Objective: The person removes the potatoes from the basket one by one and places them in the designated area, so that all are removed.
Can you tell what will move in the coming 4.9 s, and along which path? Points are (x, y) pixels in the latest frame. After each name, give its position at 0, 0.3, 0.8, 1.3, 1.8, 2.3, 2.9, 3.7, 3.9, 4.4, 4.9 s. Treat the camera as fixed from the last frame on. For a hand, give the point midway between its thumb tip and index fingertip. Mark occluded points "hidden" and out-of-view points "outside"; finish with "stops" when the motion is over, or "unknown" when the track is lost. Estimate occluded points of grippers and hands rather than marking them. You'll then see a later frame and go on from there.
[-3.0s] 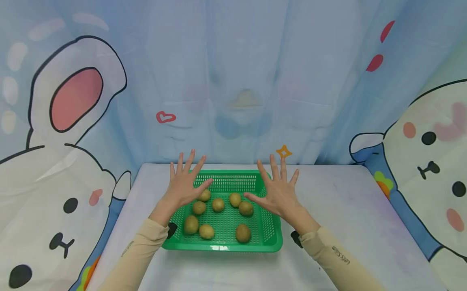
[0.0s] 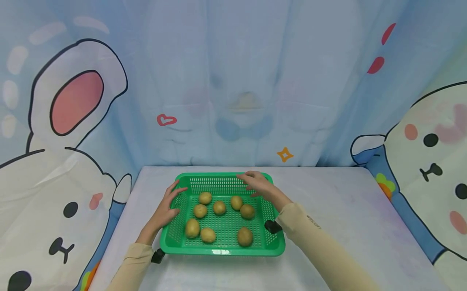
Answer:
brownish potato: (247, 212) (247, 212) (247, 212) (247, 212) (248, 213) (249, 208) (274, 178) (308, 192) (313, 195) (317, 204) (317, 205)
right hand: (251, 175) (249, 178) (248, 186) (253, 196) (256, 200) (256, 193) (282, 167) (319, 182) (323, 186) (330, 196) (329, 192)

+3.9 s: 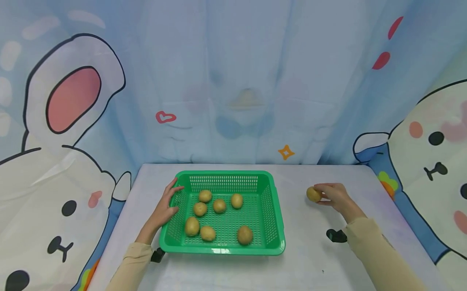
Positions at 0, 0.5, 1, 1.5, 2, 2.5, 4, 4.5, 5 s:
brownish potato: (314, 194) (318, 203) stops
brownish potato: (245, 235) (245, 235) (245, 235) (245, 235) (245, 235) (245, 235) (244, 236) (242, 213) (267, 188)
right hand: (325, 185) (331, 195) (331, 190) (321, 170) (280, 164) (251, 188) (252, 225) (254, 203) (281, 181)

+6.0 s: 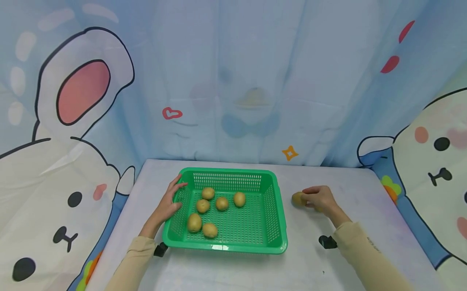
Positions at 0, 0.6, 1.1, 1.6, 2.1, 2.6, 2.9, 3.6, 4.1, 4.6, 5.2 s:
yellow potato: (210, 230) (210, 230) (210, 230) (210, 230) (210, 230) (210, 230) (210, 230) (208, 233) (213, 217) (239, 195) (288, 191)
right hand: (313, 193) (312, 193) (301, 179) (266, 175) (234, 191) (226, 204) (224, 214) (221, 226) (226, 211) (253, 190) (301, 186)

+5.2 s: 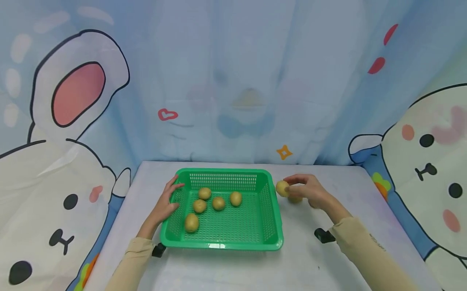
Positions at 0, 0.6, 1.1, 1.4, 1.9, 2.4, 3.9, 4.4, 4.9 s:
yellow potato: (283, 188) (299, 214) (299, 221) stops
yellow potato: (236, 199) (236, 199) (236, 199) (236, 199) (236, 199) (236, 199) (235, 199) (236, 196) (252, 189)
right hand: (296, 184) (310, 208) (311, 214) (312, 209) (288, 176) (259, 173) (247, 189) (248, 187) (264, 181)

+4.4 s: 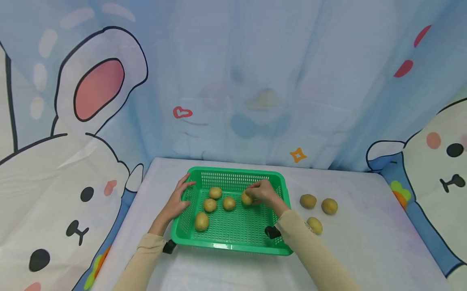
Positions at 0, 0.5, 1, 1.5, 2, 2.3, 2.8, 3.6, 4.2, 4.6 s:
yellow potato: (247, 197) (264, 191) (296, 197) (323, 215) (338, 226) (336, 231) stops
right hand: (259, 189) (276, 183) (307, 188) (334, 205) (351, 217) (349, 221) (342, 214) (281, 174) (248, 181) (242, 192)

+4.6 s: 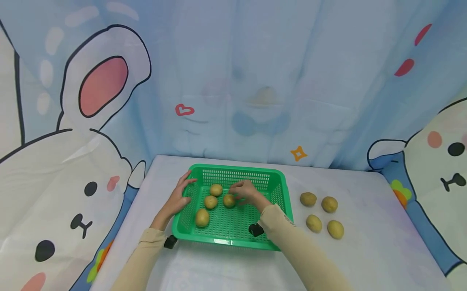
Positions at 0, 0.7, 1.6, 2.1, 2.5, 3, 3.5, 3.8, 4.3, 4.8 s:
yellow potato: (229, 200) (229, 201) (231, 190) (250, 181) (288, 181) (326, 205) (356, 227) (355, 234) stops
right hand: (243, 189) (240, 194) (244, 183) (265, 176) (301, 175) (339, 198) (368, 222) (366, 226) (371, 219) (352, 196)

